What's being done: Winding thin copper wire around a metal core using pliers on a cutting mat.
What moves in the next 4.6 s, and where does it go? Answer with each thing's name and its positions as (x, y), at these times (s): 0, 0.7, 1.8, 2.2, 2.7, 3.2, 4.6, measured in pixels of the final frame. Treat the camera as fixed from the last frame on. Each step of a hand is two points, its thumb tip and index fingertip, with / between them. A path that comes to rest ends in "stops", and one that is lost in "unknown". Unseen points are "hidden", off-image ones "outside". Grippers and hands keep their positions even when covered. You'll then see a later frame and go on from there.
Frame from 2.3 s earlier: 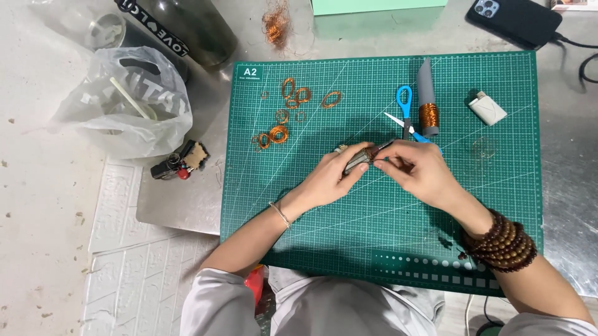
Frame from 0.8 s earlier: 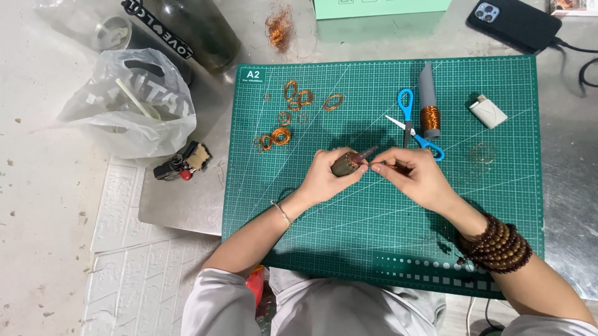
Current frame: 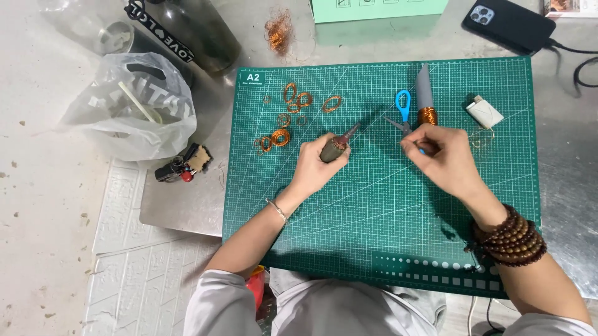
metal motor armature with copper windings: (336, 147) (355, 169) (332, 147) (351, 167) (348, 161) (342, 154) (346, 159)
thin copper wire strand: (401, 142) (370, 162) (393, 146) (377, 158) (386, 153) (389, 151) (374, 155)
left hand: (344, 157)/(345, 155) (362, 168)/(361, 163) (340, 150)/(338, 144) (361, 165)/(364, 158) (357, 165)/(356, 160) (352, 156)/(348, 151) (354, 165)/(349, 159)
right hand: (406, 145)/(404, 149) (377, 166)/(370, 164) (400, 148)/(393, 151) (384, 159)/(379, 160) (391, 153)/(385, 153) (393, 152)/(392, 155) (378, 158)/(372, 157)

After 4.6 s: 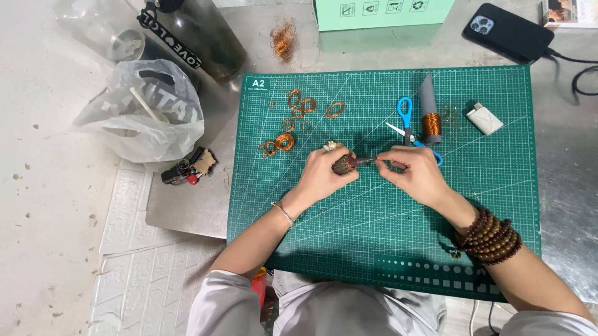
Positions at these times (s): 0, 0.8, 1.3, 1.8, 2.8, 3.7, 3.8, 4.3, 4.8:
metal motor armature with copper windings: (349, 163) (342, 148) (347, 151) (348, 149) (356, 155) (356, 162) (356, 162) (355, 163) (358, 157)
left hand: (356, 169)/(352, 163) (355, 154)/(349, 143) (361, 158)/(356, 142) (361, 158)/(356, 138) (362, 165)/(359, 146) (364, 172)/(365, 153) (363, 171)/(365, 153) (364, 173)/(365, 153) (357, 162)/(362, 153)
right hand: (379, 162)/(374, 161) (380, 158)/(376, 155) (378, 156)/(374, 155) (380, 155)/(378, 154) (381, 157)/(379, 156) (389, 151)/(386, 152) (385, 154)/(382, 153) (380, 162)/(377, 160) (378, 162)/(375, 162)

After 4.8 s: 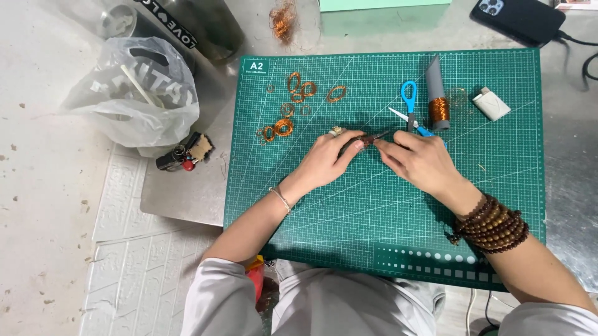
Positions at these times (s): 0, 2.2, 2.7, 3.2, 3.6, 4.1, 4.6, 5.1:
left hand: (360, 146)/(366, 137) (362, 148)/(374, 131) (360, 148)/(373, 131) (359, 147)/(371, 131) (349, 147)/(357, 135) (357, 143)/(365, 124) stops

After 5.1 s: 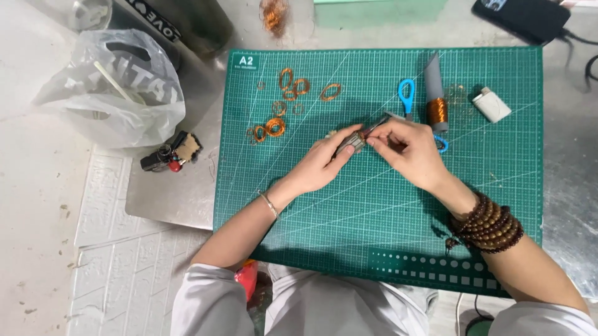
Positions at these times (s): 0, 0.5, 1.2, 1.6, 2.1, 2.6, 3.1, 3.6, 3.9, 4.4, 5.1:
metal motor armature with copper windings: (358, 139) (348, 144) (347, 153) (349, 151) (350, 152) (352, 154) (347, 151) (350, 146) (349, 147) (360, 171) (364, 178)
thin copper wire strand: (367, 139) (362, 145) (360, 147) (359, 148) (362, 148) (364, 150) (360, 152) (357, 159) (357, 160) (365, 158) (366, 166)
left hand: (349, 151)/(360, 130) (350, 150)/(359, 134) (347, 143)/(364, 141) (351, 151)/(363, 152) (349, 151)/(364, 148) (351, 154)/(368, 142) (351, 158)/(351, 165) (346, 154)/(344, 161) (345, 157)/(344, 165) (357, 182)/(352, 184) (360, 188)/(355, 188)
right hand: (371, 142)/(370, 139) (368, 143)/(365, 142) (367, 146)/(364, 145) (367, 147)/(364, 147) (367, 147)/(367, 148) (371, 149)/(368, 150) (367, 151)/(364, 152) (364, 159)/(359, 162) (364, 159)/(357, 161) (378, 159)/(367, 163) (371, 168)/(366, 178)

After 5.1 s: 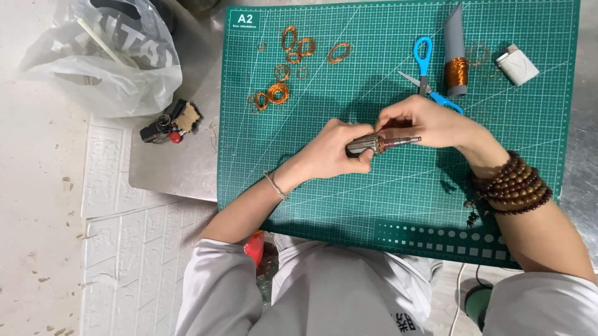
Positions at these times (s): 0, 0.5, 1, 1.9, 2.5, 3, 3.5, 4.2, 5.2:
metal motor armature with copper windings: (374, 144) (372, 140) (374, 145) (363, 116) (359, 114) (359, 110) (359, 110) (362, 117) (360, 121)
thin copper wire strand: (377, 131) (377, 128) (378, 130) (373, 123) (371, 121) (368, 120) (369, 120) (372, 124) (373, 123)
left hand: (370, 155)/(364, 154) (369, 154)/(363, 158) (383, 159)/(366, 155) (370, 128)/(357, 116) (366, 123)/(356, 123) (357, 119)/(357, 127) (358, 118)/(357, 134) (355, 118)/(360, 135) (353, 119)/(362, 135)
right hand: (382, 134)/(376, 144) (387, 132)/(375, 140) (383, 131)/(386, 143) (381, 126)/(375, 129) (376, 126)/(370, 128) (374, 124)/(369, 127) (375, 122)/(370, 125) (375, 123)/(372, 125) (378, 124)/(375, 125)

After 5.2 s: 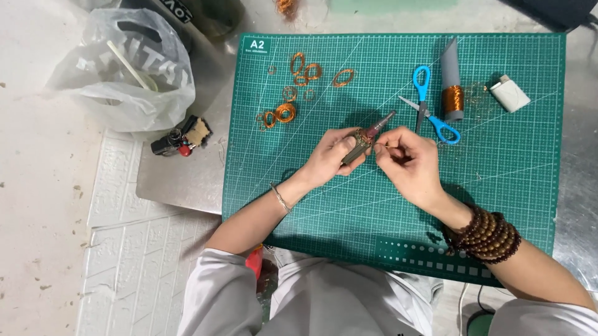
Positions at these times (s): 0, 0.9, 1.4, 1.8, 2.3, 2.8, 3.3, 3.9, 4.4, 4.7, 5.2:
metal motor armature with copper windings: (363, 143) (356, 130) (353, 128) (350, 126) (356, 133) (358, 133) (359, 134) (358, 136) (358, 132) (360, 133) (365, 137)
thin copper wire strand: (375, 146) (373, 139) (404, 116) (387, 125) (368, 135) (371, 137) (370, 138) (366, 142) (368, 143) (370, 145) (373, 146)
left hand: (356, 141)/(364, 156) (352, 138)/(357, 144) (348, 136)/(352, 143) (348, 136)/(344, 145) (356, 141)/(356, 147) (359, 140)/(358, 146) (359, 140)/(356, 146) (361, 144)/(356, 148) (359, 140)/(356, 148) (356, 140)/(358, 154) (357, 141)/(359, 157)
right hand: (379, 146)/(377, 147) (379, 142)/(376, 131) (415, 119)/(404, 127) (395, 138)/(409, 93) (375, 145)/(371, 131) (375, 138)/(372, 138) (373, 140)/(373, 138) (370, 149)/(364, 146) (373, 144)/(368, 148) stops

